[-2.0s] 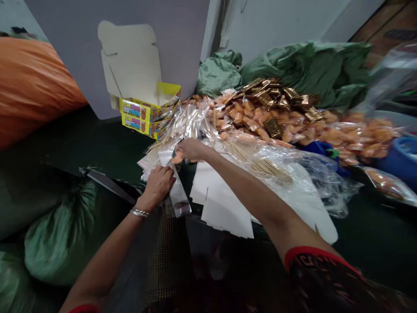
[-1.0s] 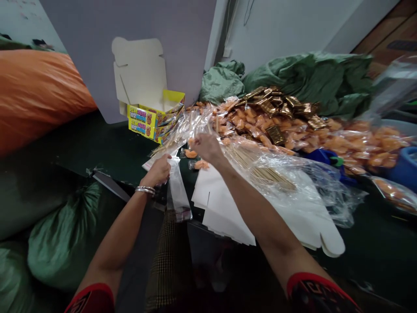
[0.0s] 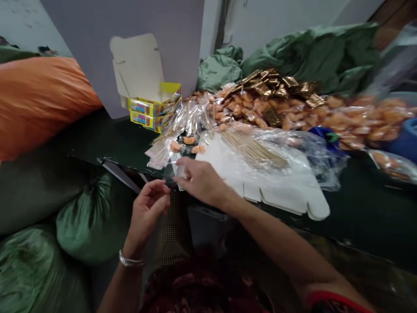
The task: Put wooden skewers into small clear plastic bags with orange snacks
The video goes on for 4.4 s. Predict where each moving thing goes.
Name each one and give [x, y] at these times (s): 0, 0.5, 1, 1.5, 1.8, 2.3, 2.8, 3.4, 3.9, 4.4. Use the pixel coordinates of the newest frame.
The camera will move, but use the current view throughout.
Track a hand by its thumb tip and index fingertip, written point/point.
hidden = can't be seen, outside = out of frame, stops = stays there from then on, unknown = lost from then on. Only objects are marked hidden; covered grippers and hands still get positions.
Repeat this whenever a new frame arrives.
small clear plastic bag: [175, 178] [177, 202] [221, 252] [235, 258] [250, 266] [245, 231] [240, 245] [239, 261] [236, 237] [215, 107]
few wooden skewers: hidden [178, 202] [232, 271] [246, 272] [261, 284] [251, 267] [242, 252] [244, 276] [235, 243] [215, 105]
left hand: [164, 193]/[159, 180] [175, 193]/[171, 192] [210, 213]/[204, 214] [218, 217]/[221, 213] [238, 228]/[240, 225] unknown
right hand: [176, 172]/[176, 163] [180, 210]/[173, 206] [208, 227]/[208, 221] [227, 220]/[223, 222] [241, 232]/[229, 220] [248, 234]/[243, 224] [245, 224]/[240, 224] [232, 220]/[228, 218] [246, 223]/[242, 207] [213, 128]/[210, 138]

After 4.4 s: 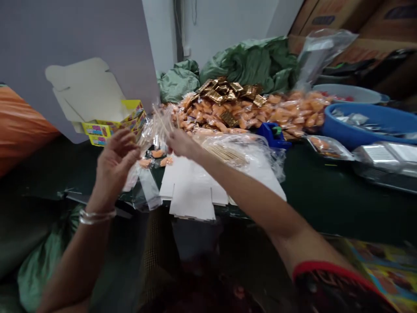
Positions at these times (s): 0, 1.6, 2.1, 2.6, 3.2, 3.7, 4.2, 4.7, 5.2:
few wooden skewers: hidden hidden [237, 165] [200, 232] [170, 224] [148, 212] [151, 206] [149, 181] [153, 209]
left hand: [145, 154]/[136, 135] [216, 270]/[225, 248] [226, 263]/[230, 245] [197, 224]/[190, 198] [132, 214]/[131, 213] [140, 206]/[136, 207] [140, 207]/[138, 202] [145, 207]/[143, 204] [140, 208]/[140, 202]
right hand: [166, 143]/[166, 152] [230, 157]/[231, 157] [246, 173]/[245, 177] [226, 265]/[220, 273] [182, 242]/[170, 226] [157, 215]/[147, 212] [158, 209]/[153, 210] [154, 186]/[152, 182] [160, 211]/[157, 219]

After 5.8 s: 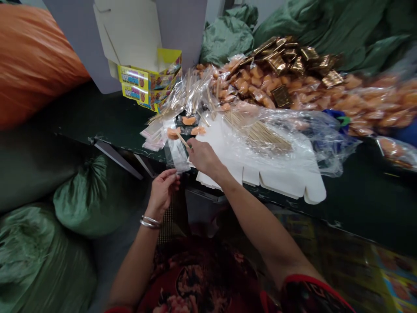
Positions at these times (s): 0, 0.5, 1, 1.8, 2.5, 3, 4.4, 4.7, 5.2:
few wooden skewers: [186, 144] [189, 161] [187, 173] [184, 193] [178, 195] [180, 197] [176, 217] [185, 259] [196, 252]
small clear plastic bag: [179, 156] [176, 156] [167, 169] [167, 162] [164, 158] [164, 160] [162, 183] [184, 254] [191, 229]
left hand: [179, 174]/[176, 170] [167, 175]/[163, 170] [164, 176]/[155, 166] [166, 168]/[168, 162] [167, 175]/[162, 160] [164, 171]/[163, 168] [164, 204]/[169, 201] [179, 242]/[181, 242] [191, 229]/[190, 230]
right hand: [191, 150]/[188, 149] [193, 171]/[189, 176] unknown

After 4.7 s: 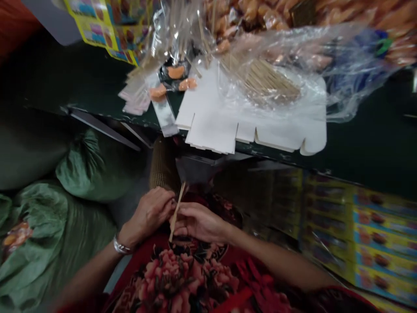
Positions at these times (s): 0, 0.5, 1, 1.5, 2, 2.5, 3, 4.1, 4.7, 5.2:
few wooden skewers: [177, 212] [184, 206] [195, 198] [202, 198] [210, 198] [213, 200] [213, 195] hidden hidden hidden
small clear plastic bag: [177, 209] [179, 189] [194, 192] [195, 179] [208, 190] [215, 196] [213, 190] hidden hidden hidden
left hand: [171, 200]/[174, 200] [177, 187]/[177, 188] [185, 169]/[185, 169] [195, 170]/[193, 175] [147, 190]/[147, 193] [209, 171]/[206, 172] [207, 168]/[209, 165] unknown
right hand: [179, 210]/[173, 210] [182, 201]/[181, 185] [193, 175]/[184, 174] [197, 179]/[185, 178] [210, 169]/[204, 172] [220, 170]/[216, 170] [214, 169]/[212, 166] [278, 79]/[265, 87] unknown

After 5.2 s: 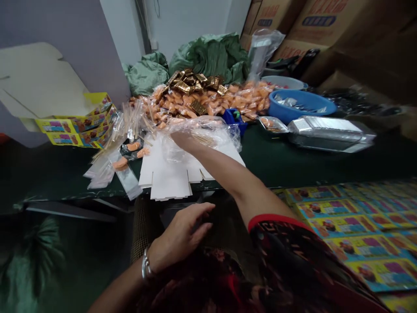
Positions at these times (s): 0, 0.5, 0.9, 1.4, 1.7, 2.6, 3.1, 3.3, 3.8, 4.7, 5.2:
few wooden skewers: hidden [185, 191] [158, 162] [156, 168] [135, 175] [138, 186] [138, 192] [139, 190] [137, 180] [150, 184] [141, 188]
left hand: [209, 225]/[216, 208] [177, 191]/[173, 176] [156, 154]/[156, 140] [146, 154]/[148, 151] [119, 167]/[116, 165] [114, 196]/[113, 196] [122, 195]/[121, 189] [125, 195]/[123, 189] [114, 194]/[111, 194] [121, 188]/[119, 194] [124, 191]/[120, 193]
right hand: [169, 138]/[173, 135] [201, 201]/[195, 206] [161, 172]/[158, 176] [161, 177]/[158, 180] [156, 187]/[146, 177] [155, 191]/[142, 186] [157, 192]/[143, 194] [154, 190]/[144, 192] [149, 188]/[142, 183] [165, 191]/[155, 186] [159, 194]/[146, 190]

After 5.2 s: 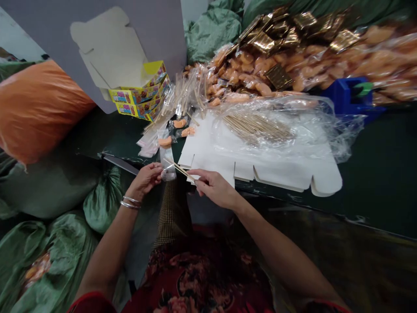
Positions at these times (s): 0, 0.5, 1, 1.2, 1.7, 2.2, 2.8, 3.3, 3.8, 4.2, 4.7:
few wooden skewers: [180, 170] [174, 162] [168, 178] [173, 171] [168, 159] [162, 155] [158, 190] [151, 253] [177, 234] [199, 243] [187, 225]
small clear plastic bag: [167, 163] [168, 164] [166, 163] [166, 163] [165, 160] [161, 156] [158, 188] [152, 241] [179, 223] [190, 228] [186, 217]
left hand: [165, 167]/[161, 168] [155, 165]/[156, 165] [163, 171]/[163, 165] [162, 170]/[162, 163] [172, 169]/[167, 167] [173, 172]/[170, 168] unknown
right hand: [197, 182]/[185, 173] [185, 172]/[178, 171] [187, 184]/[174, 183] [189, 177]/[178, 179] [175, 163]/[174, 160] [160, 153]/[163, 152] [113, 162]/[104, 135] [156, 221]/[155, 220] [181, 207]/[172, 212] [183, 206]/[183, 217] [182, 207]/[179, 215]

